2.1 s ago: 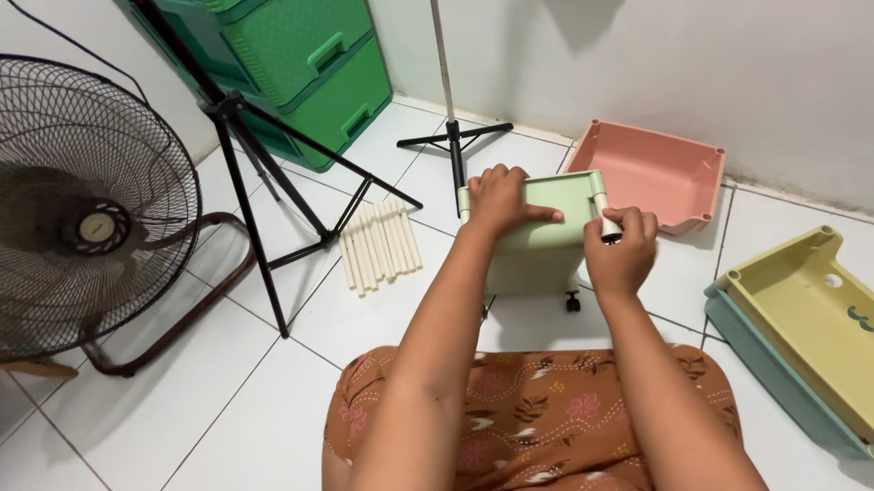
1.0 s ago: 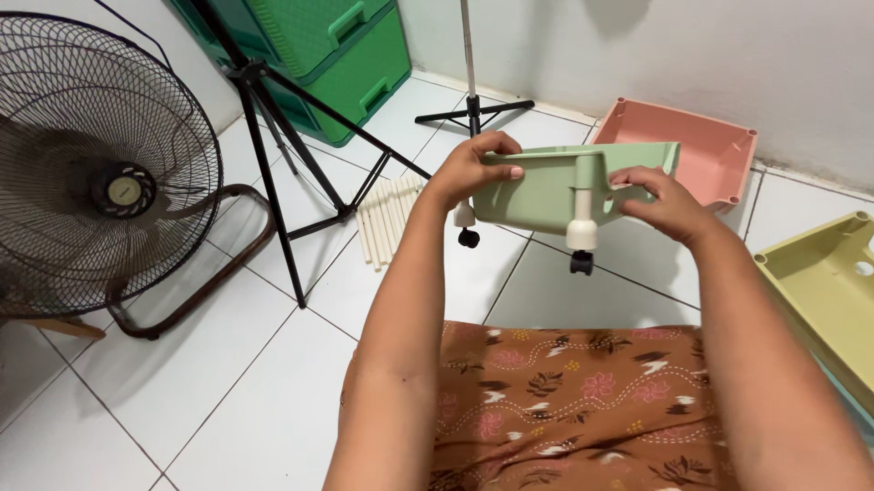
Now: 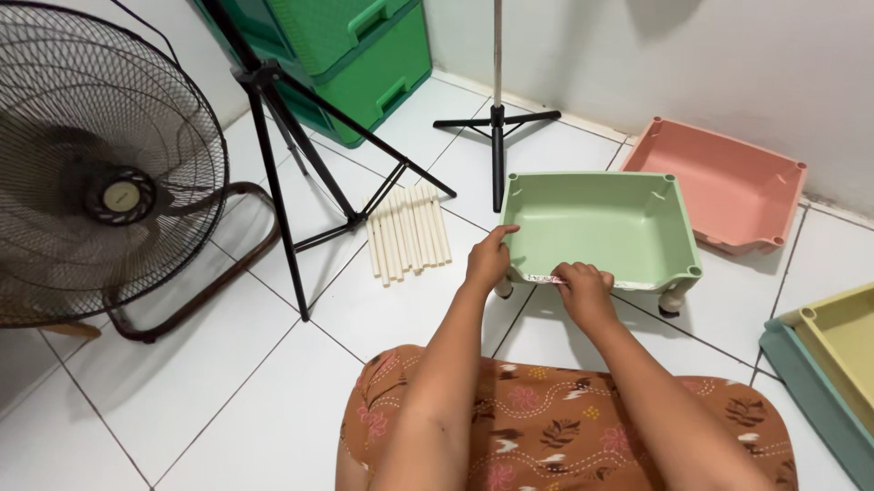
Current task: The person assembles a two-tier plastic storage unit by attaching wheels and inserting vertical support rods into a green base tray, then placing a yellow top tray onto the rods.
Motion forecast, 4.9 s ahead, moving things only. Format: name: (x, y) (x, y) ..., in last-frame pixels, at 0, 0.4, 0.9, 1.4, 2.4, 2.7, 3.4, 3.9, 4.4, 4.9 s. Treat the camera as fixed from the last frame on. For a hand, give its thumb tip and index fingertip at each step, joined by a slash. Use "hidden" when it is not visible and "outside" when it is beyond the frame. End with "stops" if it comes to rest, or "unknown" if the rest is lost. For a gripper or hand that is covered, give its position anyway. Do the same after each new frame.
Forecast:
light green plastic tray with wheels: (597, 232) (578, 233) (582, 244) stops
cream plastic rod: hidden hidden hidden (444, 233) (473, 216) (478, 221) (491, 232) (495, 239) stops
left hand: (501, 250)/(515, 230) (494, 253)/(500, 234) (459, 264)/(458, 252) (457, 266)/(457, 258) (502, 263)/(492, 251) (501, 268)/(492, 256) (506, 272)/(496, 257) (500, 270)/(494, 263) (499, 276)/(492, 267) (498, 277)/(494, 268)
right hand: (557, 285)/(556, 280) (548, 289)/(540, 283) (488, 268)/(491, 241) (487, 264)/(489, 240) (507, 281)/(506, 277) stops

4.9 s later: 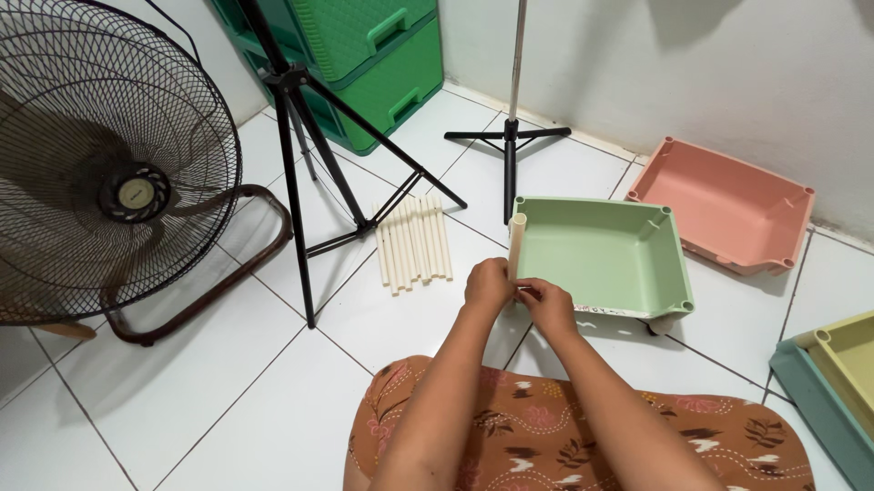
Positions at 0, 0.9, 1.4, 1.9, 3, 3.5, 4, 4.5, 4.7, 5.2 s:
cream plastic rod: (515, 251) (517, 243) (523, 248) (510, 241) (510, 245) (522, 252) (525, 234) (516, 239) (510, 243) (519, 245)
left hand: (512, 289)/(508, 279) (539, 203)/(548, 201) (546, 213)/(551, 201) (529, 204)/(535, 195) (529, 210)/(536, 196) (540, 217)/(546, 202) (541, 195)/(548, 196) (538, 208)/(548, 217) (535, 216)/(545, 233) (542, 210)/(551, 220)
right hand: (520, 294)/(518, 283) (520, 294)/(522, 286) (521, 294)/(523, 293) (519, 295)/(519, 287) (517, 291)/(520, 283) (523, 283)/(526, 288) (510, 296)/(524, 303) (514, 295)/(514, 290) (510, 297)/(512, 294) (508, 293)/(519, 271)

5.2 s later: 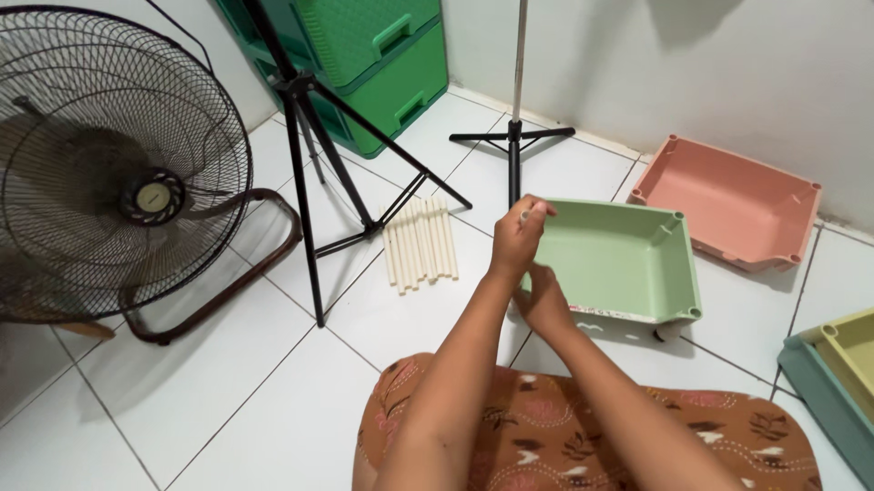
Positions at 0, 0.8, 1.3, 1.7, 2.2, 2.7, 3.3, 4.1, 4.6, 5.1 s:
light green plastic tray with wheels: (610, 261) (626, 257) (625, 258) (619, 244) stops
cream plastic rod: (522, 239) (532, 208) (531, 194) stops
cream plastic rod: hidden hidden hidden hidden (395, 250) (393, 252) (414, 259) (654, 209) (728, 243) (718, 255)
left hand: (544, 204)/(553, 214) (538, 191)/(534, 169) (498, 228)/(495, 217) (428, 273)/(427, 261) (403, 290)/(405, 279) (400, 292)/(395, 282) (440, 304)/(427, 296) (632, 276)/(640, 262) (646, 290)/(664, 281) (676, 304)/(677, 288)
right hand: (512, 288)/(523, 266) (530, 264)/(540, 233) (508, 268)/(505, 247) (460, 293)/(450, 255) (442, 288)/(430, 250) (446, 290)/(438, 258) (462, 289)/(460, 265) (641, 275)/(651, 256) (686, 297)/(696, 284) (685, 305)/(693, 292)

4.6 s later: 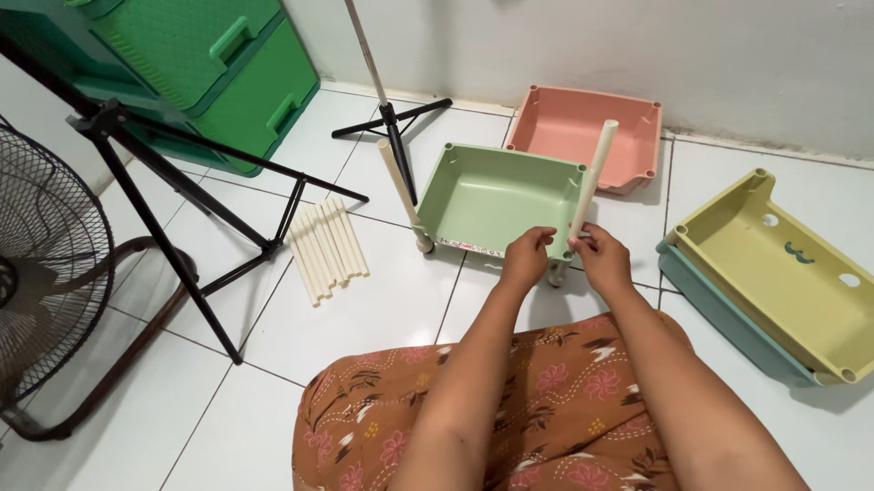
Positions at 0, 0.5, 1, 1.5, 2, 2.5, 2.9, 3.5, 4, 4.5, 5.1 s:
light green plastic tray with wheels: (500, 203) (500, 203) (500, 203) (500, 203) (500, 203) (494, 206) (503, 206) (496, 214) (480, 212) (475, 205) (468, 199)
cream plastic rod: (593, 181) (587, 194) (581, 199) (580, 206) (576, 209) (568, 211) (535, 223) (471, 226) (435, 223) (420, 214) (409, 210)
left hand: (538, 242)/(551, 230) (563, 248)/(562, 233) (565, 246)/(566, 225) (574, 245)/(567, 235) (570, 249)/(561, 241) (562, 253)/(552, 246) (534, 266)/(529, 255) (481, 273)/(474, 265) (441, 263)/(443, 254) (432, 193)/(434, 201) (419, 192)/(426, 211)
right hand: (570, 240)/(577, 225) (570, 248)/(575, 234) (569, 250)/(571, 240) (574, 249)/(572, 241) (571, 252)/(572, 245) (566, 259)/(565, 249) (544, 283)/(541, 259) (498, 287)/(493, 275) (497, 274)/(478, 265) (492, 261)/(473, 254) (490, 263)/(465, 248)

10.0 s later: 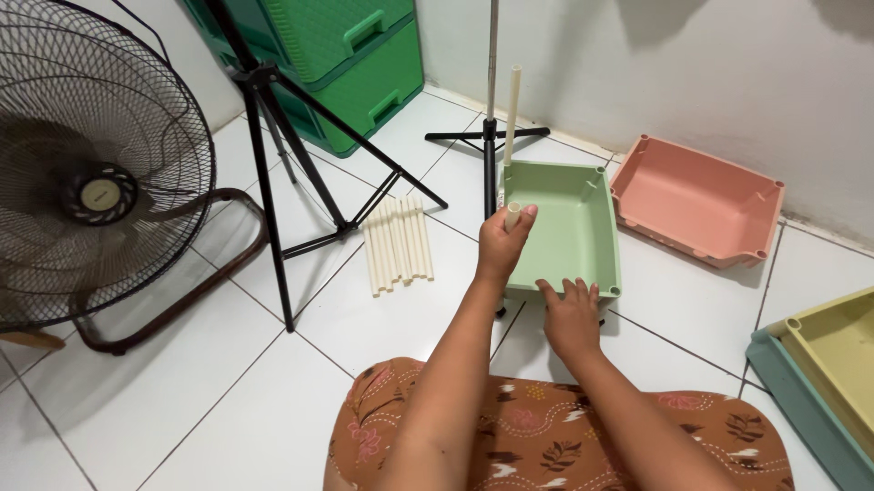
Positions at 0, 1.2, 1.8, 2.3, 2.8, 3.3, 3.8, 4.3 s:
cream plastic rod: (509, 229) (482, 227) stops
cream plastic rod: hidden (372, 254) (378, 266) (393, 263) (483, 230) (628, 227) (617, 224) (612, 240)
left hand: (531, 208)/(522, 234) (403, 288)/(397, 272) (388, 302)/(378, 297) (408, 319)/(393, 318) (504, 283)/(492, 269) (612, 274)/(607, 257) (606, 275)/(599, 268) (602, 294)/(595, 287)
right hand: (552, 306)/(542, 280) (434, 298)/(426, 263) (427, 307)/(423, 275) (432, 315)/(428, 283) (505, 293)/(501, 268) (610, 278)/(606, 265) (608, 279)/(607, 275) (603, 299)/(604, 290)

